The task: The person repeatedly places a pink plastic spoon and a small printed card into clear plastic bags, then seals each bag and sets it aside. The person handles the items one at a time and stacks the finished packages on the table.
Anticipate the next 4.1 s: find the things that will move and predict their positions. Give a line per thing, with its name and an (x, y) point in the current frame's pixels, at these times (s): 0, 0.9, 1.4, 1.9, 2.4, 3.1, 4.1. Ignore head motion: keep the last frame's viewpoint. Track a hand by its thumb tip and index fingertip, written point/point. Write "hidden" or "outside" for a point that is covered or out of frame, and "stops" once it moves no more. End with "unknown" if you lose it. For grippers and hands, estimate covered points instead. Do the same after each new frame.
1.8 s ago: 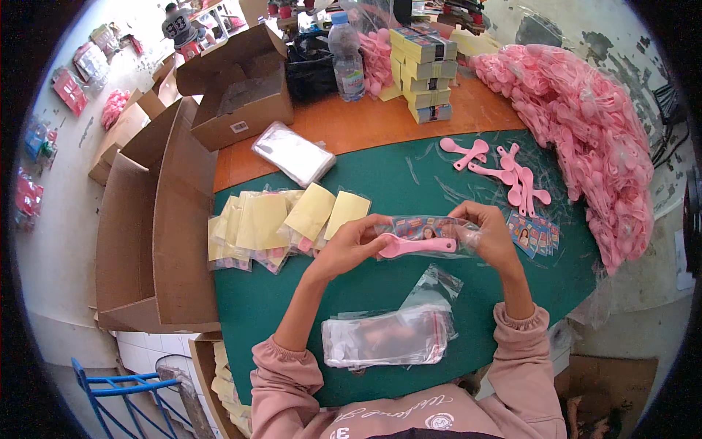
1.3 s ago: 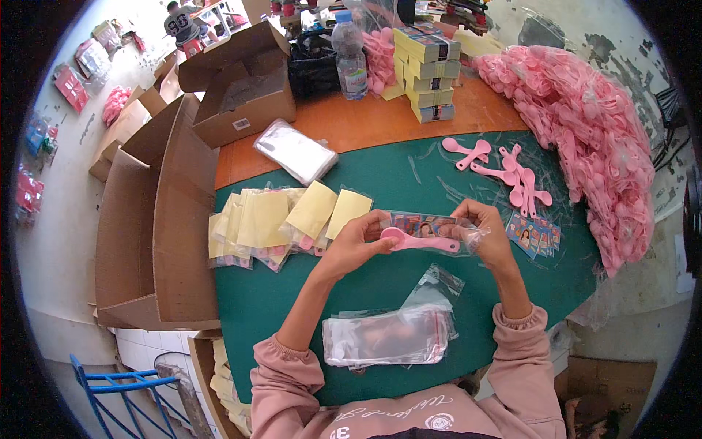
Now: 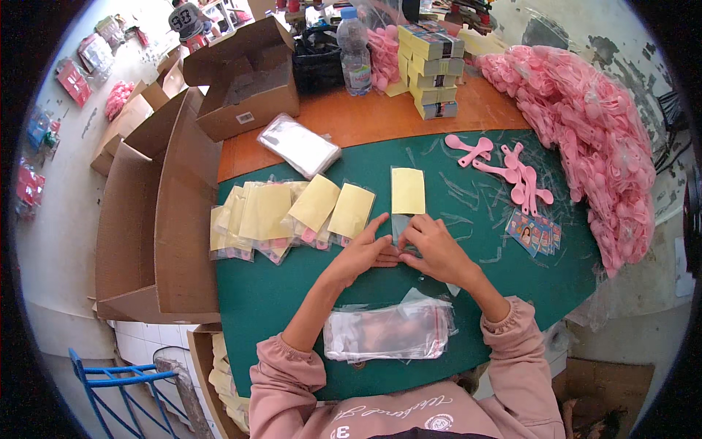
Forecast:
clear bag packed with spoon and card: (408, 202) (407, 206) (407, 206) (410, 205) (409, 210) (410, 214) (368, 210)
pink plastic spoon: (476, 151) (476, 151) (476, 151) (476, 151) (476, 151) (476, 151) (468, 202)
clear plastic bag: (433, 287) (433, 287) (433, 287) (433, 287) (433, 287) (433, 287) (445, 277)
left hand: (388, 237)/(386, 216) (391, 238)/(388, 216) (394, 240)/(385, 213) (394, 234)/(403, 229) (396, 244)/(391, 238) (398, 245)/(394, 230) (421, 285)/(422, 275)
right hand: (406, 256)/(404, 246) (403, 260)/(404, 250) (412, 261)/(416, 254) (430, 250)/(429, 224) (428, 239)/(431, 233) (427, 233)/(429, 225) (513, 172)/(512, 165)

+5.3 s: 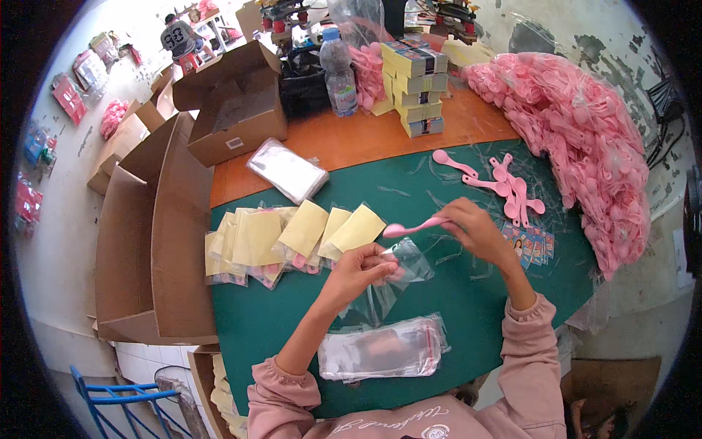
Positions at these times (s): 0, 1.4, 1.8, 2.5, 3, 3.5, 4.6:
pink plastic spoon: (417, 227) (433, 243) (440, 240) (445, 242) (415, 275) (384, 287) (385, 288)
clear plastic bag: (393, 277) (396, 283) (402, 280) (400, 277) (412, 283) (398, 273) (395, 274)
left hand: (393, 264)/(394, 262) (400, 260)/(403, 263) (405, 266)/(409, 262) (402, 262)/(410, 245) (412, 268)/(425, 257) (393, 253)/(410, 253) (398, 254)/(412, 257)
right hand: (444, 232)/(436, 223) (473, 216)/(466, 213) (478, 215)/(472, 213) (485, 219)/(478, 215) (440, 242)/(441, 239) (477, 244)/(469, 236) (486, 224)/(485, 210)

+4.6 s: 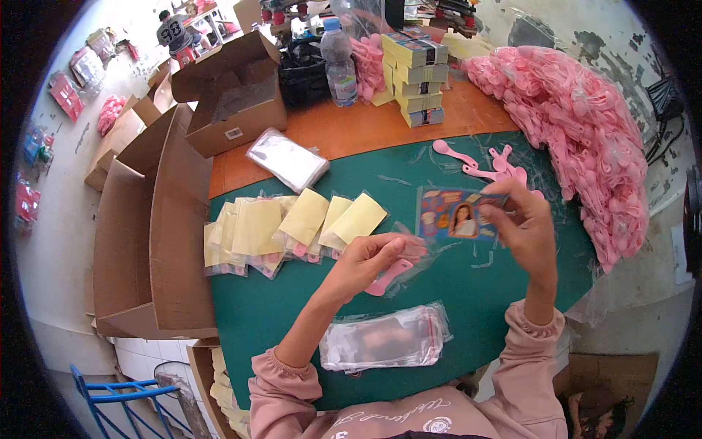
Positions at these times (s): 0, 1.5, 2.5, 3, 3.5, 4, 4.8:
pink plastic spoon: (389, 275) (409, 283) (405, 234) (405, 237) (406, 240) (407, 243) (420, 246)
clear plastic bag: (400, 261) (421, 269) (397, 218) (395, 213) (395, 221) (397, 221) (407, 218)
printed card with yellow back: (458, 215) (418, 263) (399, 203) (395, 205) (395, 212) (396, 211) (407, 216)
left hand: (403, 242)/(416, 245) (396, 284)/(405, 238) (387, 242)/(383, 223) (369, 228)/(375, 214) (381, 255)/(386, 217) (382, 252)/(402, 249) (395, 256)/(389, 249)
right hand: (490, 212)/(490, 197) (437, 262)/(438, 248) (418, 261)/(412, 240) (391, 265)/(392, 253) (401, 278)/(406, 272) (459, 225)/(456, 199) (425, 246)/(429, 244)

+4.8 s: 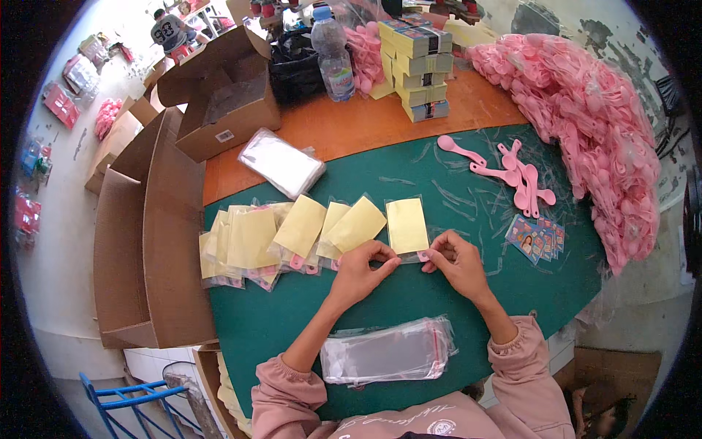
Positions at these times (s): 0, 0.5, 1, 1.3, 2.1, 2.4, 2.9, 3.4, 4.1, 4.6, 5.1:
clear bag packed with spoon and card: (354, 226) (354, 226) (307, 215) stops
pink plastic spoon: (422, 256) (423, 255) (369, 251) (369, 251) (369, 251) (369, 251) (369, 251) hidden hidden hidden hidden
clear plastic bag: (407, 229) (408, 227) (357, 226) stops
printed card with yellow back: (407, 225) (408, 224) (357, 220) stops
pink plastic spoon: (460, 149) (460, 149) (461, 142) (478, 152) (475, 292) (466, 304) (420, 321) (396, 303) (396, 305) (397, 292) (398, 291)
clear plastic bag: hidden hidden (387, 351) (402, 347) (428, 317) (428, 313) (431, 297) (414, 266) (418, 270) (407, 272) (407, 272)
printed card with yellow back: hidden hidden hidden hidden hidden hidden hidden (539, 234) (556, 186) (457, 257) (457, 258)
left hand: (396, 263)/(389, 256) (397, 263)/(396, 240) (350, 261)/(341, 236) (421, 332)/(413, 315) (418, 309)/(414, 293) (424, 307)/(428, 286) (427, 277)/(440, 281) (390, 241)/(413, 251) (405, 250)/(424, 260) (405, 247)/(420, 255) (404, 245)/(416, 251)
right hand: (428, 252)/(432, 250) (430, 252)/(429, 234) (477, 149)/(477, 143) (503, 157)/(499, 145) (498, 277)/(510, 263) (481, 291)/(498, 269) (481, 336)/(457, 294) (536, 245)/(541, 231) (567, 187)/(570, 185) (492, 235)/(490, 226) (493, 238)/(496, 231)

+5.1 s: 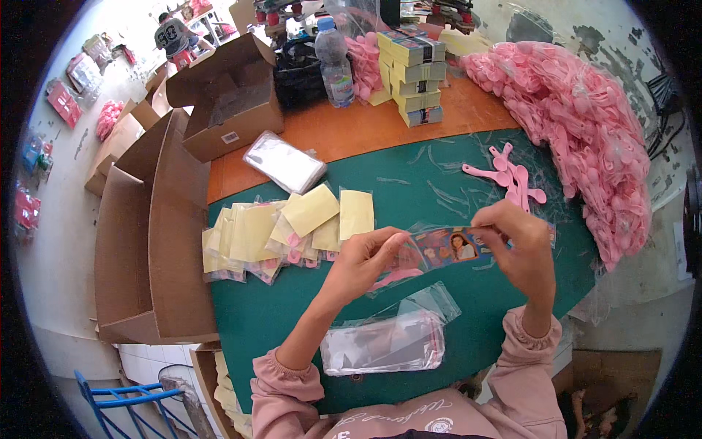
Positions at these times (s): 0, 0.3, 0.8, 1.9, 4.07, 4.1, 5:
pink plastic spoon: (396, 277) (399, 273) (393, 295) (397, 250) (404, 259) (403, 260) (401, 242)
clear plastic bag: (404, 261) (407, 259) (408, 284) (403, 239) (412, 250) (411, 251) (392, 214)
printed card with yellow back: (450, 246) (447, 253) (415, 275) (400, 231) (412, 243) (411, 244) (392, 201)
left hand: (401, 237)/(412, 244) (404, 244)/(414, 246) (414, 271)/(411, 219) (376, 251)/(382, 226) (376, 267)/(391, 223) (377, 266)/(391, 223) (386, 237)/(397, 229)
right hand: (482, 228)/(485, 221) (475, 241)/(478, 233) (437, 264)/(437, 253) (450, 231)/(456, 221) (435, 247)/(436, 242) (435, 247)/(437, 243) (399, 252)/(397, 234)

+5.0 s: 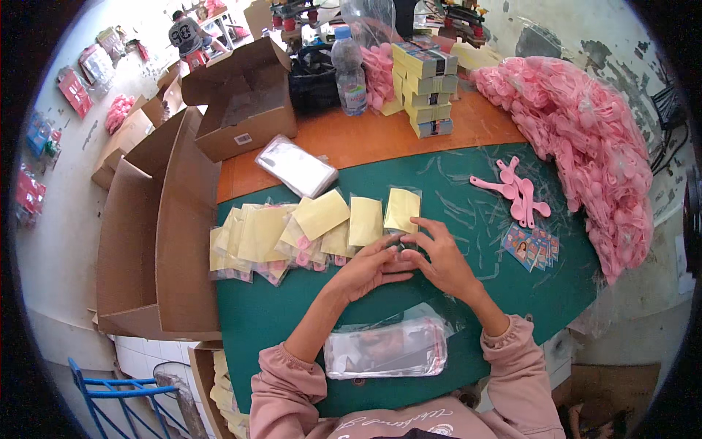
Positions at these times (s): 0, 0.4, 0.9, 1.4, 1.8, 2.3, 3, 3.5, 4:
pink plastic spoon: (409, 250) (409, 243) (412, 245) (415, 246) (417, 248) (423, 245) (421, 257) stops
printed card with yellow back: (401, 210) (402, 214) (405, 215) (407, 220) (407, 219) (412, 220) (410, 229) stops
left hand: (394, 245)/(406, 237) (386, 259)/(394, 251) (387, 258)/(388, 239) (390, 263)/(386, 234) (390, 260)/(392, 233) (396, 257)/(415, 253) (396, 258)/(393, 256) (394, 255)/(387, 252) (396, 258)/(395, 232)
right hand: (407, 259)/(405, 242) (417, 251)/(416, 238) (399, 275)/(400, 264) (397, 278)/(399, 271) (464, 253)/(468, 249) (432, 259)/(428, 240) (430, 252)/(430, 251) (427, 246)/(432, 246) (427, 248)/(425, 237)

